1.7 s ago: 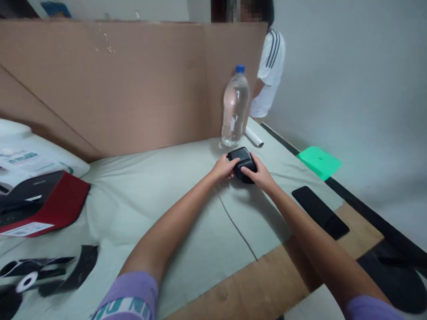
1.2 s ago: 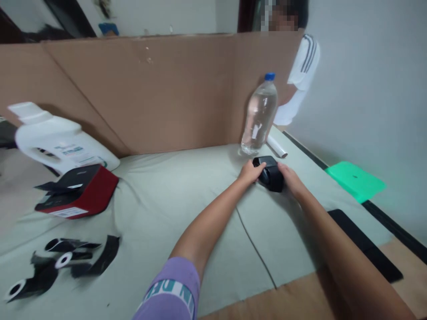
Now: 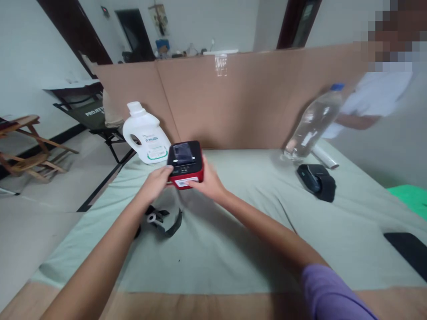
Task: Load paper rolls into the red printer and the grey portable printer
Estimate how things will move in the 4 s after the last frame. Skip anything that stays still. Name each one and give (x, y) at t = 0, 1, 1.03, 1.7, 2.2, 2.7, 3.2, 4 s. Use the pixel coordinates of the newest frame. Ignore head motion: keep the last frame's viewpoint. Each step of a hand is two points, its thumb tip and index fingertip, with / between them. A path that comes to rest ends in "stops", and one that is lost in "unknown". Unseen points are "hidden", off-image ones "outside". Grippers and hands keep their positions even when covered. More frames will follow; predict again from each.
red printer with black lid: (185, 164) (246, 207) (246, 207) (246, 207) (246, 207) (246, 207) (247, 211) (247, 206)
black paper roll with white core: hidden hidden hidden hidden hidden hidden (247, 213) (246, 203)
left hand: (173, 167)/(178, 170) (229, 219)/(226, 202) (229, 220)/(226, 202) (228, 224)/(234, 225) (233, 220)/(235, 223) (239, 226)/(236, 203) (231, 208)/(232, 185) (240, 204)/(246, 202)
right hand: (185, 181)/(197, 153) (247, 236)/(263, 199) (247, 236)/(262, 199) (249, 234)/(260, 205) (250, 233)/(260, 208) (252, 233)/(261, 208) (253, 243)/(259, 210) (269, 235)/(270, 205)

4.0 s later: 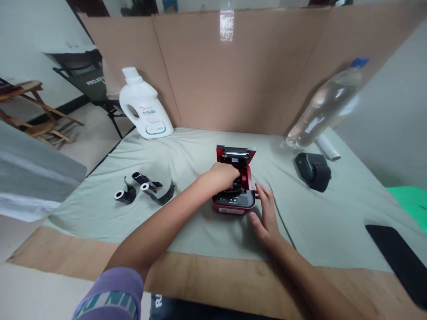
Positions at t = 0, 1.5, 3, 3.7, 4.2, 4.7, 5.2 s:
red printer with black lid: (235, 185) (235, 182) (228, 179) stops
black paper roll with white core: (148, 188) (148, 188) (214, 189) (230, 177) (228, 182) (228, 179) (228, 183)
black paper roll with white core: (235, 182) (150, 157) stops
left hand: (229, 183)/(236, 182) (156, 159)/(147, 156) (224, 195)/(228, 185) (235, 187)/(231, 176) (226, 187)/(228, 167) (239, 225)/(244, 208) (240, 217)/(244, 213)
right hand: (251, 211)/(256, 185) (248, 206)/(249, 185) (218, 196)/(206, 175) (243, 173)/(237, 167) (231, 186)/(225, 181) (234, 178)/(230, 175) (233, 176)/(228, 175)

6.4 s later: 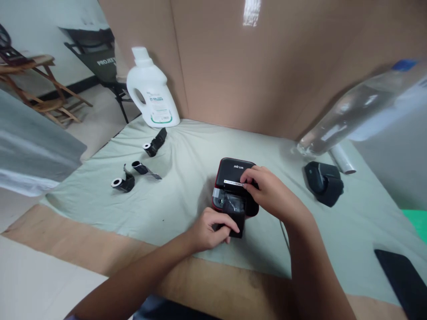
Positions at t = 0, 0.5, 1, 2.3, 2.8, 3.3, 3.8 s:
black paper roll with white core: (151, 148) (148, 146) (141, 179) (136, 191) stops
left hand: (229, 227)/(239, 233) (154, 149)/(149, 148) (143, 178)/(141, 170) (222, 183)/(218, 175) stops
right hand: (248, 184)/(243, 188) (247, 184)/(244, 188) (245, 186)/(244, 188) (254, 187)/(248, 175) unknown

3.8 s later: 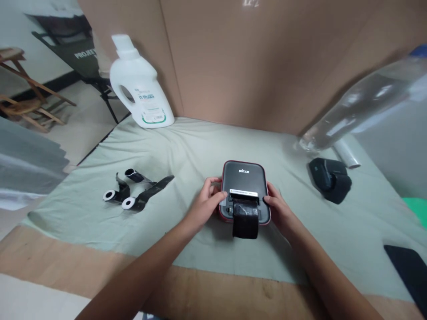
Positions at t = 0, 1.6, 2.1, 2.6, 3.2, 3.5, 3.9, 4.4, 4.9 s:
grey portable printer: (330, 179) (330, 179) (330, 179) (327, 178) (252, 185) (239, 185) (236, 188) (237, 193) (236, 196)
red printer with black lid: (244, 192) (150, 134) stops
right hand: (264, 197)/(257, 181) (157, 150)/(163, 129) (323, 178)/(329, 163) (322, 172)/(347, 162) (244, 180)/(266, 157) (228, 185)/(247, 163) (225, 189)/(244, 167) (251, 187)/(248, 174) (250, 204)/(248, 187)

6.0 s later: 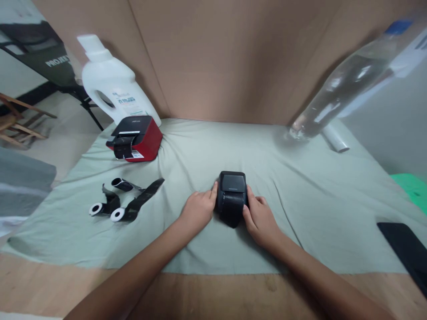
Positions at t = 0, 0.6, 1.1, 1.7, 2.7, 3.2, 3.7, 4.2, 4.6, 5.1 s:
grey portable printer: (232, 196) (232, 195) (232, 194) (231, 194) (231, 189) (231, 188) (233, 184) (231, 187) (232, 187) (228, 193)
black paper roll with white core: (123, 214) (123, 214) (123, 214) (123, 214) (123, 214) (123, 214) (123, 214) (123, 214) (121, 212) (200, 216)
black paper roll with white core: hidden hidden hidden hidden (232, 186) (233, 182) (200, 189) (146, 221) (145, 221) (142, 224)
left hand: (208, 201)/(217, 186) (215, 193)/(219, 178) (221, 184)/(223, 164) (221, 181)/(227, 165) (220, 159)/(217, 170) (230, 185)/(231, 181) (195, 199)/(193, 196) (147, 229)/(143, 224) (124, 218)/(119, 210) (211, 231)/(213, 193)
right hand: (244, 205)/(244, 184) (244, 205)/(243, 183) (246, 203)/(243, 184) (245, 203)/(243, 184) (245, 203)/(243, 184) (245, 203)/(243, 184) (245, 202)/(243, 185) (245, 202)/(244, 184) (244, 202)/(243, 184) (242, 225)/(236, 204)

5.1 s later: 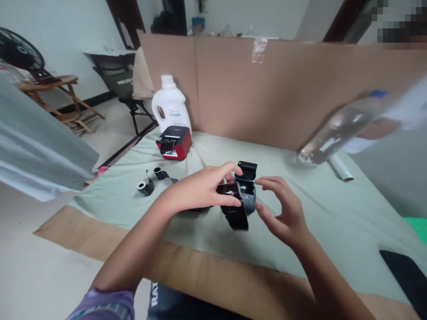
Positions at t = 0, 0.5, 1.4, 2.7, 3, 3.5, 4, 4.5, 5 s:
black paper roll with white core: (228, 191) (253, 182) (244, 186) (243, 187) (244, 187) (244, 197) (243, 208) stops
black paper roll with white core: (174, 202) (175, 201) (158, 194) stops
left hand: (236, 199)/(239, 178) (195, 202)/(194, 186) (162, 193)/(156, 182) (238, 205)/(237, 181) (239, 205)/(244, 192) (238, 215)/(245, 215) stops
right hand: (256, 199)/(254, 184) (258, 182)/(254, 182) (245, 180)/(242, 183) (243, 180)/(241, 175) (253, 173)/(253, 167) (251, 180)/(245, 173) (245, 189)/(241, 178) stops

